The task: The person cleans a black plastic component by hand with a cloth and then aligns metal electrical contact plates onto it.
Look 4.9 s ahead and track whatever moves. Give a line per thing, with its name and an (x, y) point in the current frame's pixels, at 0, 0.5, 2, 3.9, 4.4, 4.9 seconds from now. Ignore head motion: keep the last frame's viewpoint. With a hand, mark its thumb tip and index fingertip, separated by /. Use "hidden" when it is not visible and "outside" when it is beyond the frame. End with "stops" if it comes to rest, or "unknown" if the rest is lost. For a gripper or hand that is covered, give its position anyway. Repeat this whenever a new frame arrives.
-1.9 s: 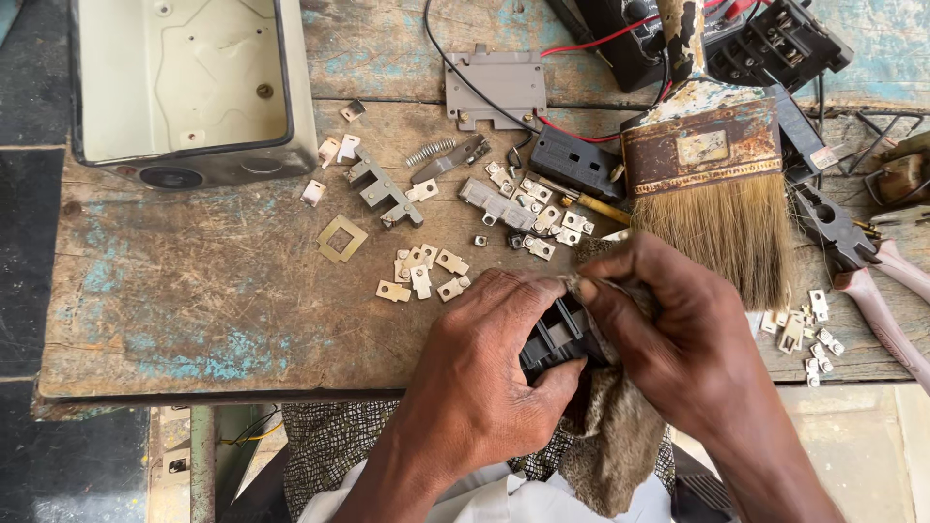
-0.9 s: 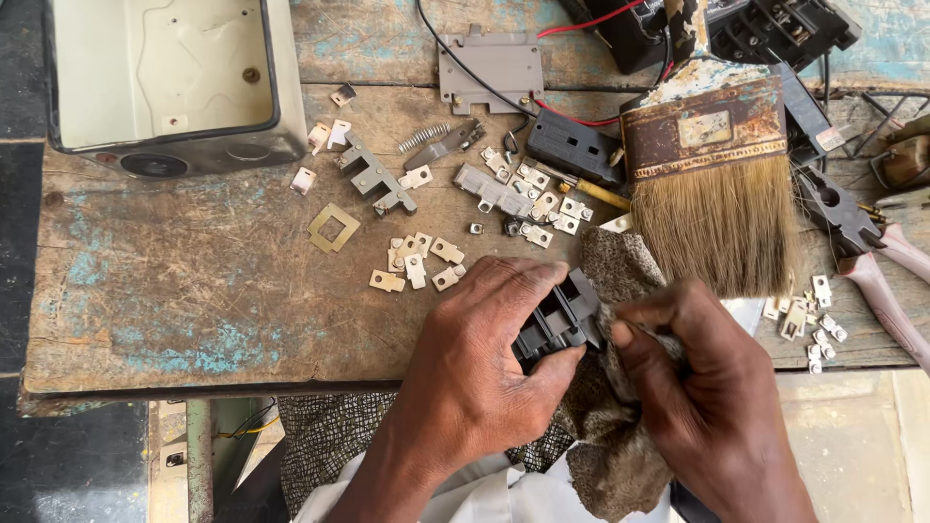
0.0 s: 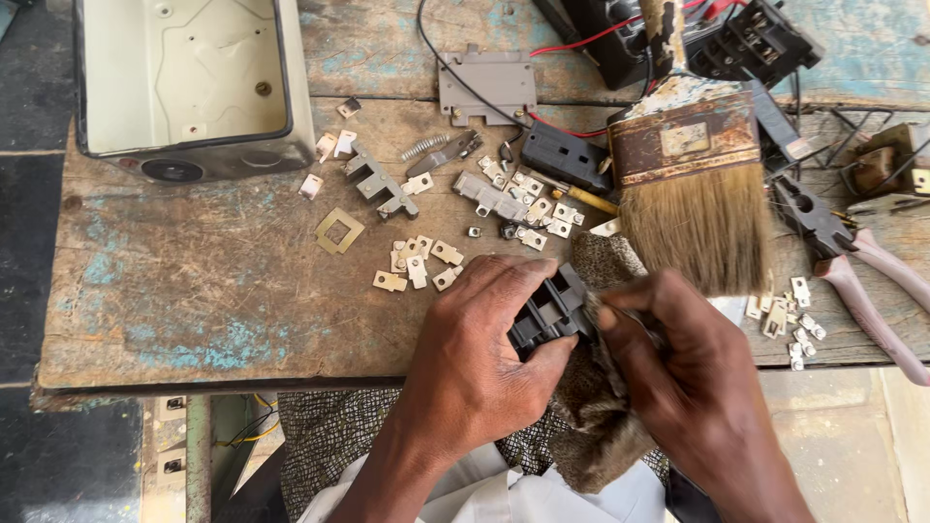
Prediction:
black plastic terminal block: (551, 311) (546, 311) (418, 325) (290, 331) stops
dirty patterned cloth: (596, 392) (593, 397) (730, 409) outside (688, 308) (637, 339)
left hand: (563, 338)/(549, 265) (560, 334)/(546, 257) (448, 338)/(392, 250) (563, 431)/(515, 313) (622, 423)/(595, 275) (538, 315)/(619, 251)
right hand: (599, 317)/(594, 326) (589, 313)/(592, 319) (923, 272)/(891, 266) outside (691, 254)/(714, 246) (590, 282)/(633, 279)

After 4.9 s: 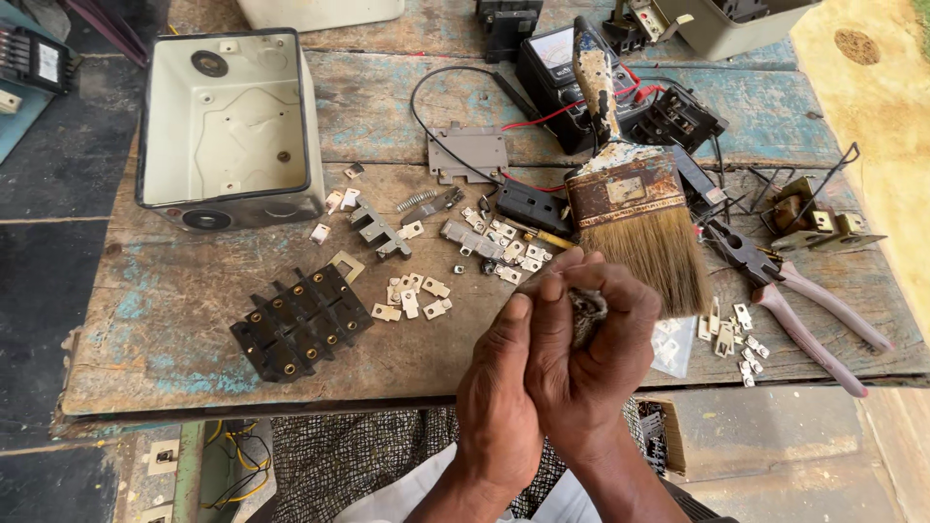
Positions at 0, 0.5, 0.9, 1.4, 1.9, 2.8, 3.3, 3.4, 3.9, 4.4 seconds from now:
black plastic terminal block: (301, 323) (301, 323) (301, 323) (301, 323) (301, 323) (301, 323) (301, 323) (301, 323) (315, 312) (426, 366)
dirty patterned cloth: (584, 309) (571, 239) (444, 83) (440, 76) (434, 88) (431, 139) (379, 124) stops
flat grey cover plate: (466, 153) (466, 153) (466, 153) (466, 153) (485, 149) (467, 83) (447, 104) (439, 111) stops
small metal contact plate: (436, 288) (436, 288) (436, 288) (436, 288) (436, 288) (436, 288) (436, 288) (436, 288) (436, 281) (536, 287)
left hand: (510, 303)/(572, 260) (543, 319)/(523, 230) (411, 90)/(407, 37) (403, 133)/(423, 63) (408, 79)/(401, 37) (391, 118)/(390, 13) (360, 210)/(380, 141) (348, 297)/(346, 189) (337, 363)/(292, 259) (474, 424)/(396, 322)
right hand: (550, 281)/(582, 276) (609, 162)/(632, 167) (582, 105)/(626, 72) (595, 245)/(662, 141) (507, 158)/(531, 127) (491, 69)/(496, 64) (465, 122)/(478, 98) (461, 170)/(456, 171) (442, 285)/(450, 279) (563, 280)/(543, 268)

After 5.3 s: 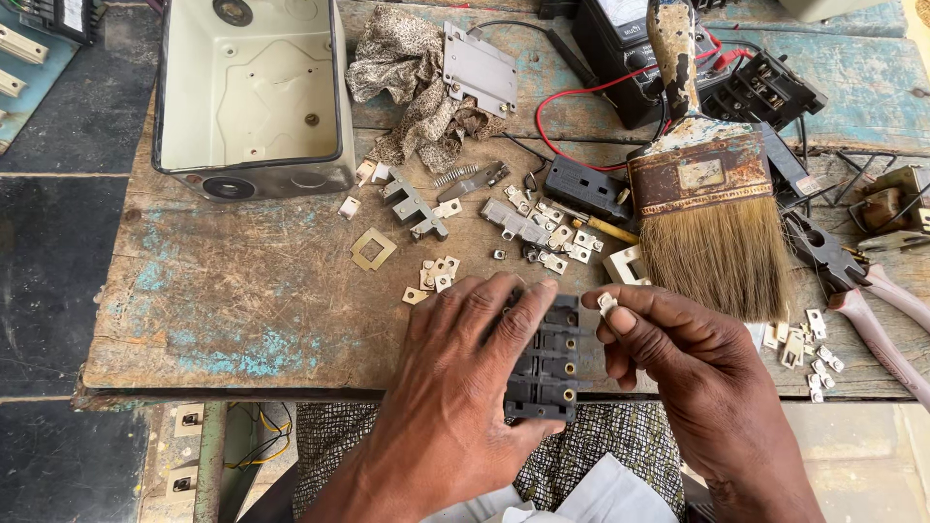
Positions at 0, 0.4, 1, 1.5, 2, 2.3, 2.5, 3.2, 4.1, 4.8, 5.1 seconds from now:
black plastic terminal block: (542, 359) (541, 346) (542, 338) (543, 337) (541, 336) (540, 335) (541, 330) (543, 326) (527, 295) stops
small metal contact plate: (606, 304) (596, 311) (590, 314) (588, 306) (556, 292) (552, 295) (550, 294) (560, 290) (558, 281) stops
left hand: (555, 438)/(541, 282) (570, 419)/(514, 262) (572, 413)/(508, 260) (567, 414)/(508, 260) (569, 411)/(504, 261) (569, 409)/(504, 261) (570, 408)/(502, 257) (568, 401)/(504, 257) (398, 261)/(407, 218) (459, 226)/(435, 199) (454, 220)/(447, 199)
right hand: (621, 321)/(593, 311) (613, 326)/(594, 303) (610, 324)/(590, 298) (609, 308)/(599, 290) (574, 291)/(572, 277) (571, 292)/(573, 270) (567, 289)/(579, 254) (579, 279)/(585, 247) (591, 287)/(603, 278) (596, 298)/(607, 297) (599, 293)/(610, 292)

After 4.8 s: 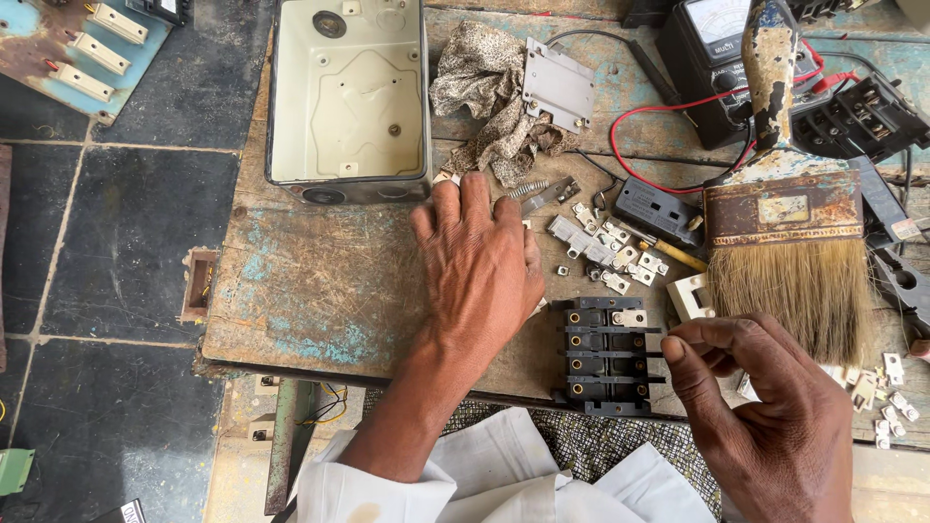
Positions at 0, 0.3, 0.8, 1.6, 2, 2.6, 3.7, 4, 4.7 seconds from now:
small metal contact plate: (629, 317) (629, 317) (629, 317) (629, 317) (629, 317) (629, 317) (627, 320) (624, 320) (659, 325)
small metal contact plate: hidden hidden hidden (606, 378) (606, 379) (603, 379) (586, 342) (588, 343) (602, 319)
left hand: (530, 247)/(508, 218) (526, 242)/(522, 222) (611, 378)/(606, 375) (593, 390)/(596, 390) (594, 400)/(600, 382) (596, 398)/(598, 403) (573, 344)/(574, 358) (574, 343)/(576, 359) (594, 321)/(577, 333)
right hand: (669, 346)/(680, 344) (673, 342)/(684, 339) (622, 392)/(626, 355) (617, 402)/(623, 358) (621, 400)/(620, 363) (638, 396)/(630, 363) (656, 326)/(652, 310) (647, 333)/(649, 323) (683, 331)/(683, 334)

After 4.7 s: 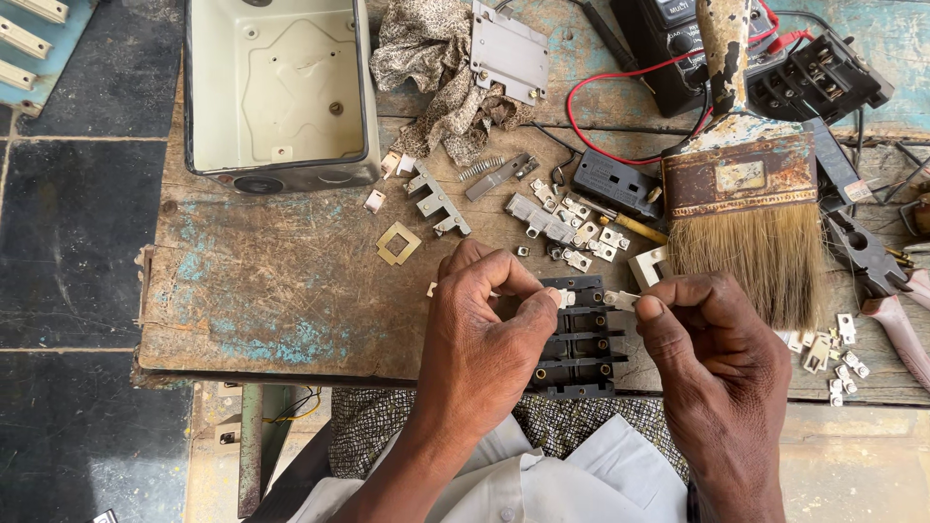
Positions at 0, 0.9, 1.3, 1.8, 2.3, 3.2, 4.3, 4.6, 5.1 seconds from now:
small metal contact plate: (620, 301) (622, 305) (623, 307) (622, 309) (481, 344) hidden (364, 282) stops
small metal contact plate: (561, 298) (548, 296) (547, 297) (539, 300) stops
small metal contact plate: (464, 287) (464, 287) (464, 287) (464, 287) (464, 287) hidden (578, 382) (576, 388) (582, 378)
left hand: (553, 300)/(536, 313) (536, 301)/(522, 314) (534, 299)/(522, 306) (510, 322)/(513, 280) (471, 349)/(474, 348) (471, 313)/(465, 276) (581, 442)/(575, 424) (557, 390)/(568, 351) (557, 378)/(565, 357)
right hand: (645, 305)/(645, 308) (644, 311)/(647, 313) (645, 312)/(646, 312) (649, 318)/(651, 315) (563, 384)/(573, 366) (625, 342)/(640, 324) (616, 405)/(596, 366) (610, 398)/(598, 347) (622, 393)/(607, 359)

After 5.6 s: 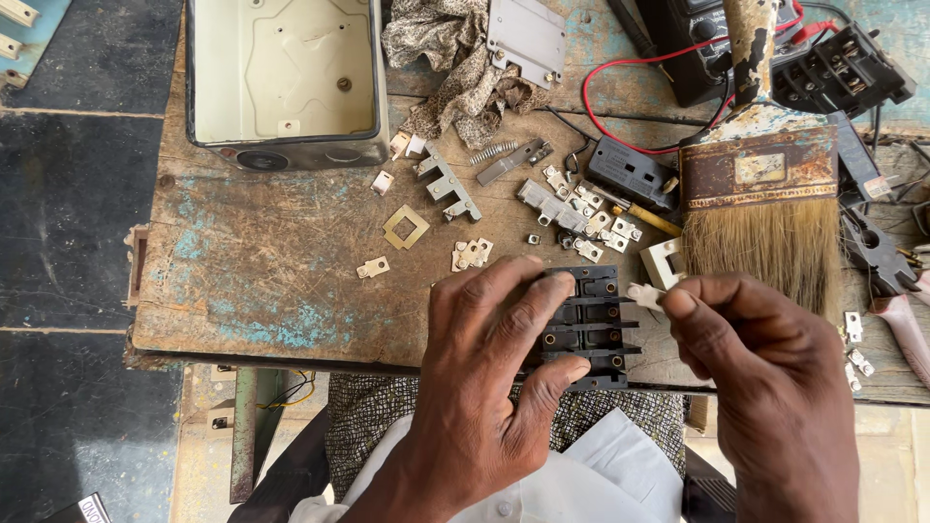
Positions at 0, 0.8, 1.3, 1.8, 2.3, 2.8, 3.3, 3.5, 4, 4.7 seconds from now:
small metal contact plate: (644, 296) (600, 287) stops
small metal contact plate: hidden hidden (445, 284) (458, 295) (571, 381) (568, 365) (539, 332) (534, 310) (556, 305) hidden
left hand: (575, 364)/(556, 278) (530, 336)/(510, 260) (456, 303)/(442, 275) (452, 310)/(450, 291) (576, 406)/(568, 382) (550, 366)/(553, 350) (528, 340)/(528, 330) (524, 323)/(515, 309) (555, 318)/(552, 312) (554, 309)/(555, 305)
right hand: (681, 307)/(667, 305) (640, 283)/(639, 291) (668, 300)/(674, 300) (672, 312)/(674, 314) (607, 393)/(597, 366) (639, 361)/(604, 344) (650, 359)/(640, 335) stops

